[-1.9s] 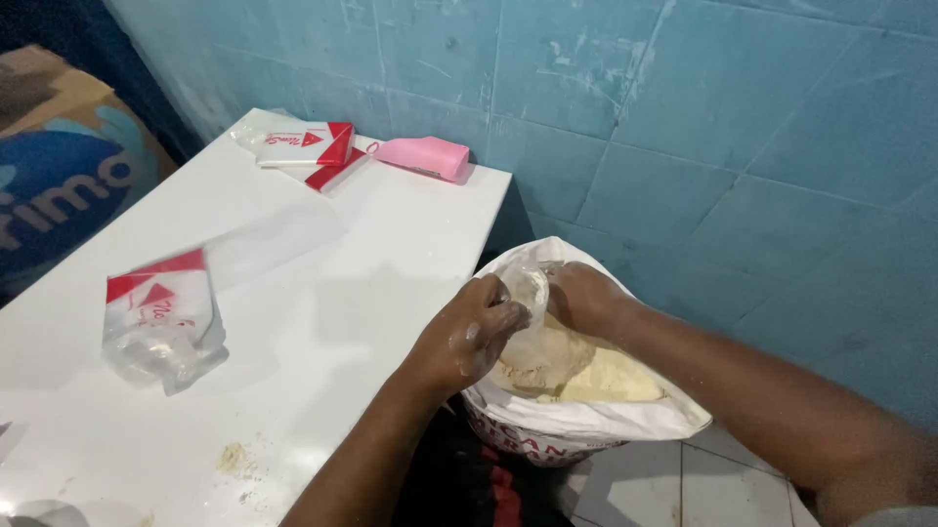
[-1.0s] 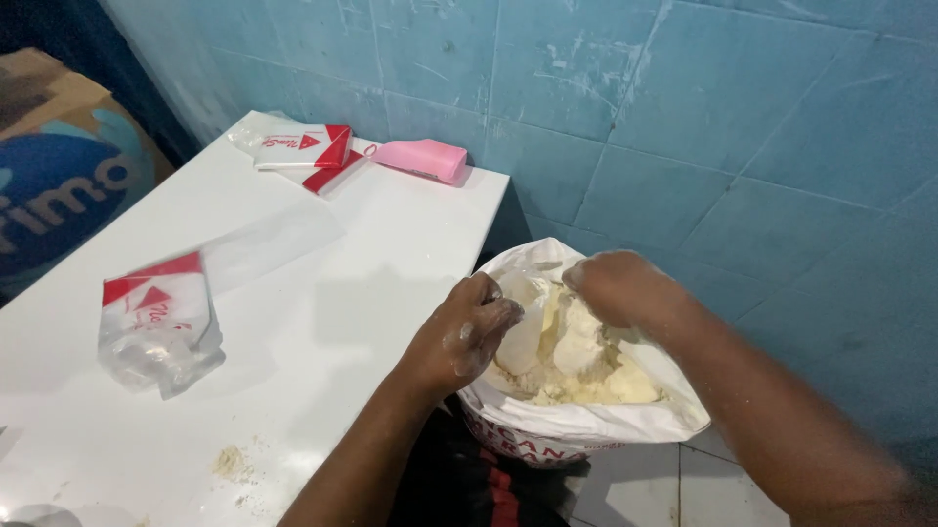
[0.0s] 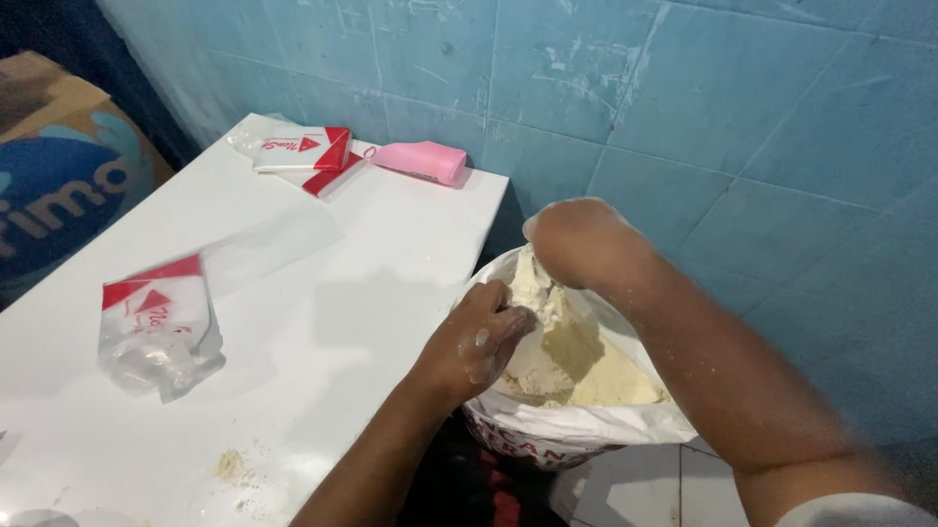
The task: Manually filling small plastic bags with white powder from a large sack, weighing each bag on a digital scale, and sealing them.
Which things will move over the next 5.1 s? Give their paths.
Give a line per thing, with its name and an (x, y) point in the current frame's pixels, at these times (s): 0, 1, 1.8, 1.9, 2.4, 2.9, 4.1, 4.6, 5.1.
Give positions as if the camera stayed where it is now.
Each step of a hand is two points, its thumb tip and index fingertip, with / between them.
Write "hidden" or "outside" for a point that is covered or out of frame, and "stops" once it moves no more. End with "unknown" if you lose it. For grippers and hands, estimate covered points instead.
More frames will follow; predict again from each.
clear plastic bag of white powder: (531, 351) (529, 337) (525, 340) (526, 338) (518, 333) (523, 336) stops
translucent plastic scoop: (533, 281) (540, 246) (559, 305) (561, 312) (572, 346) (576, 246) (516, 256) (592, 293) hidden
left hand: (526, 325)/(524, 331) (525, 300)/(523, 305) (519, 313)/(519, 318) (526, 315)/(523, 319) (512, 309)/(511, 315) (519, 314)/(512, 321) (511, 302)/(509, 308) (510, 299)/(506, 307) (519, 306)/(515, 312)
right hand: (548, 245)/(554, 262) (555, 235)/(557, 225) (569, 341)/(584, 351) (561, 365)/(558, 367) (576, 287)/(593, 312) (615, 213)/(611, 220) (526, 235)/(528, 236) (625, 267)/(613, 245) (548, 323)/(527, 294)

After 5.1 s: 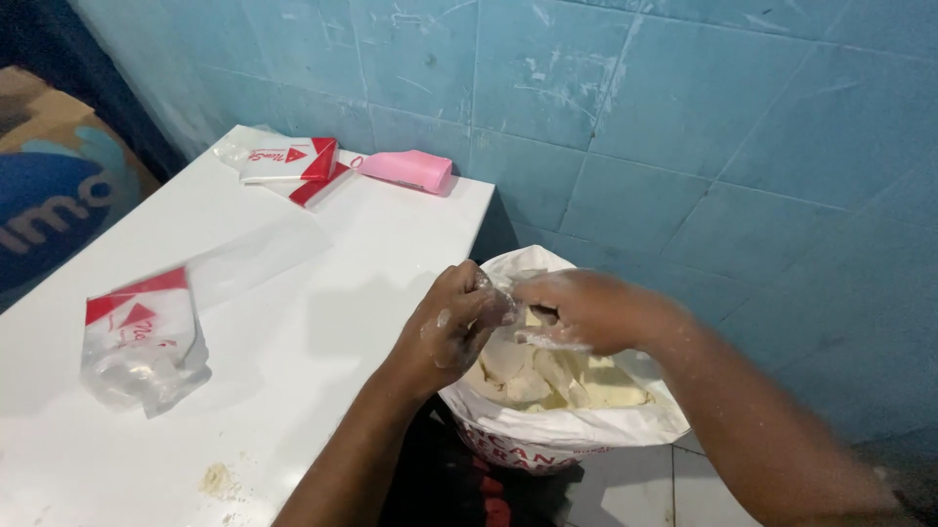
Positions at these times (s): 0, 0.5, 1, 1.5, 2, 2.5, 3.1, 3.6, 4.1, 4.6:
clear plastic bag of white powder: (506, 348) (509, 338) (512, 332) (516, 333) (515, 330) (515, 330) (524, 320) (536, 320) (539, 319) (527, 318)
left hand: (502, 315)/(499, 321) (493, 313)/(497, 305) (490, 282)/(484, 299) (493, 283)/(488, 281) (501, 287)/(495, 274) (506, 292)/(503, 276) (504, 244)/(524, 252) (511, 241)/(522, 255) (516, 246)/(530, 259) (498, 232)/(517, 250)
right hand: (531, 331)/(512, 303) (548, 315)/(526, 303) (556, 307)/(548, 306) (574, 309)/(558, 311) (566, 317)/(545, 327) (571, 311)/(556, 319) (593, 279)/(569, 286) (593, 277)/(574, 274) (598, 283)/(567, 279) (595, 265)/(578, 261)

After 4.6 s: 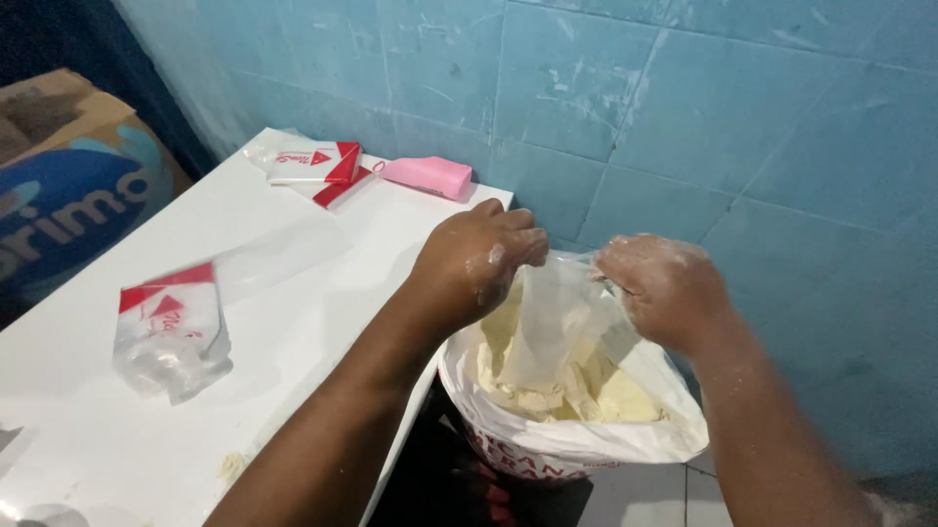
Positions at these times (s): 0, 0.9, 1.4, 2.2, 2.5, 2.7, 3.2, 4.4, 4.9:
clear plastic bag of white powder: (547, 325) (171, 268) (58, 415) (77, 425) (125, 461) (120, 462) (44, 441) outside outside
left hand: (521, 239)/(539, 257) outside outside outside outside outside outside outside outside
right hand: (617, 274)/(599, 269) (160, 115)/(192, 141) (30, 303)/outside (14, 346)/(39, 350) (94, 399)/(116, 405) (135, 432)/(134, 416) outside outside outside

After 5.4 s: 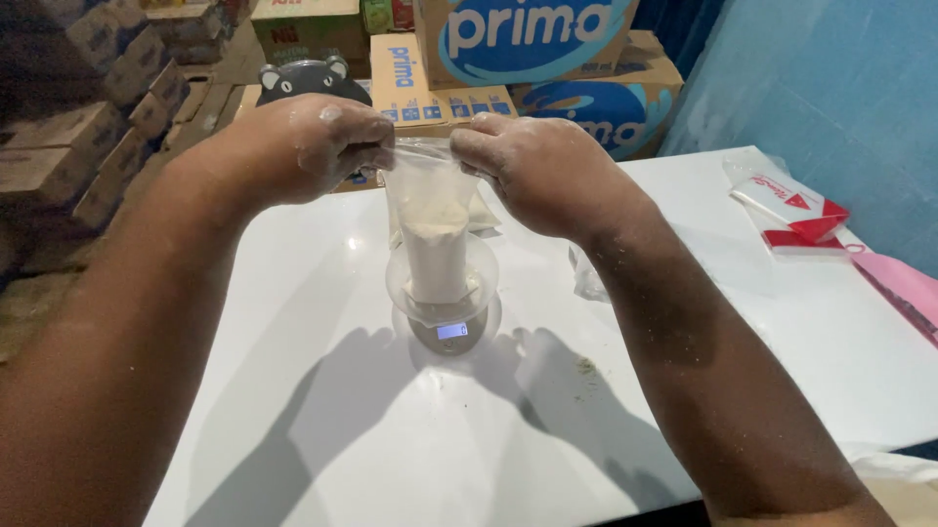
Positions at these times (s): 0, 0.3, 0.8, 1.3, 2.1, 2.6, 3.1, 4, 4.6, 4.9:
clear plastic bag of white powder: (435, 227) (435, 234) (435, 238) (471, 298) stops
left hand: (382, 157)/(369, 161) (391, 185)/(405, 152) (408, 187)/(420, 147) (411, 206)/(424, 157) (389, 188)/(417, 141) (424, 177)/(435, 141) (720, 448)/(764, 426) outside outside outside
right hand: (473, 167)/(466, 158) (456, 189)/(448, 155) (434, 184)/(431, 183) (452, 210)/(425, 162) (488, 158)/(441, 125) (617, 228)/(575, 181) outside outside outside outside

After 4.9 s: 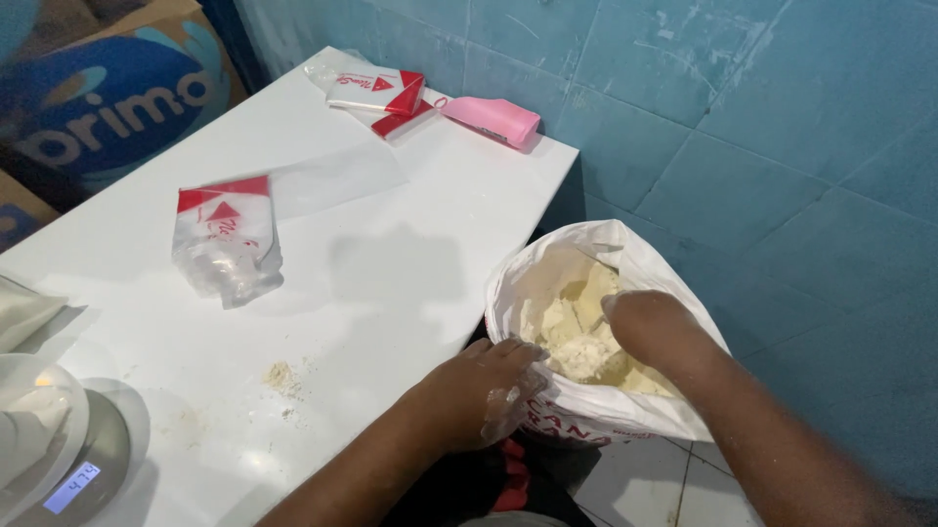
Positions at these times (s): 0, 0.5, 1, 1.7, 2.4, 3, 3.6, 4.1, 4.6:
clear plastic bag of white powder: (21, 436) (21, 436) (21, 436) (21, 436) outside outside outside outside outside
translucent plastic scoop: (586, 351) (589, 343) (587, 333) (372, 201) outside outside outside outside outside
left hand: (529, 407)/(543, 361) (517, 411)/(531, 390) (492, 413)/(510, 389) (102, 385)/(77, 303) outside outside outside outside outside
right hand: (605, 302)/(612, 330) (612, 305)/(617, 336) (613, 301)/(615, 310) (428, 175)/(403, 173) outside outside outside outside outside

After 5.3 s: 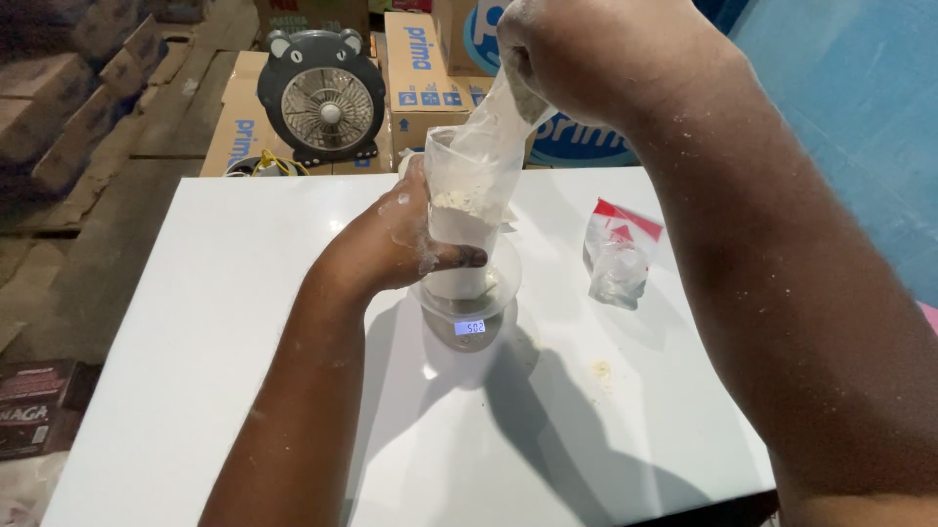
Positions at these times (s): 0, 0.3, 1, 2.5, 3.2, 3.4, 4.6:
clear plastic bag of white powder: (467, 214) (469, 216) (499, 218) (499, 218) (468, 177) (498, 145) (644, 353)
translucent plastic scoop: (501, 114) (511, 113) (698, 196) hidden hidden hidden hidden
left hand: (488, 263)/(451, 156) (485, 264)/(442, 149) (550, 215)/(433, 59) (493, 167)/(508, 138) (423, 104)/(440, 100) (446, 21)/(454, 39) (594, 266)/(605, 285)
right hand: (545, 97)/(525, 65) (565, 79)/(555, 41) (809, 182)/(771, 206) (583, 219)/(552, 156) (541, 110)/(524, 113) (594, 58)/(571, 68) (711, 305)/(696, 315)

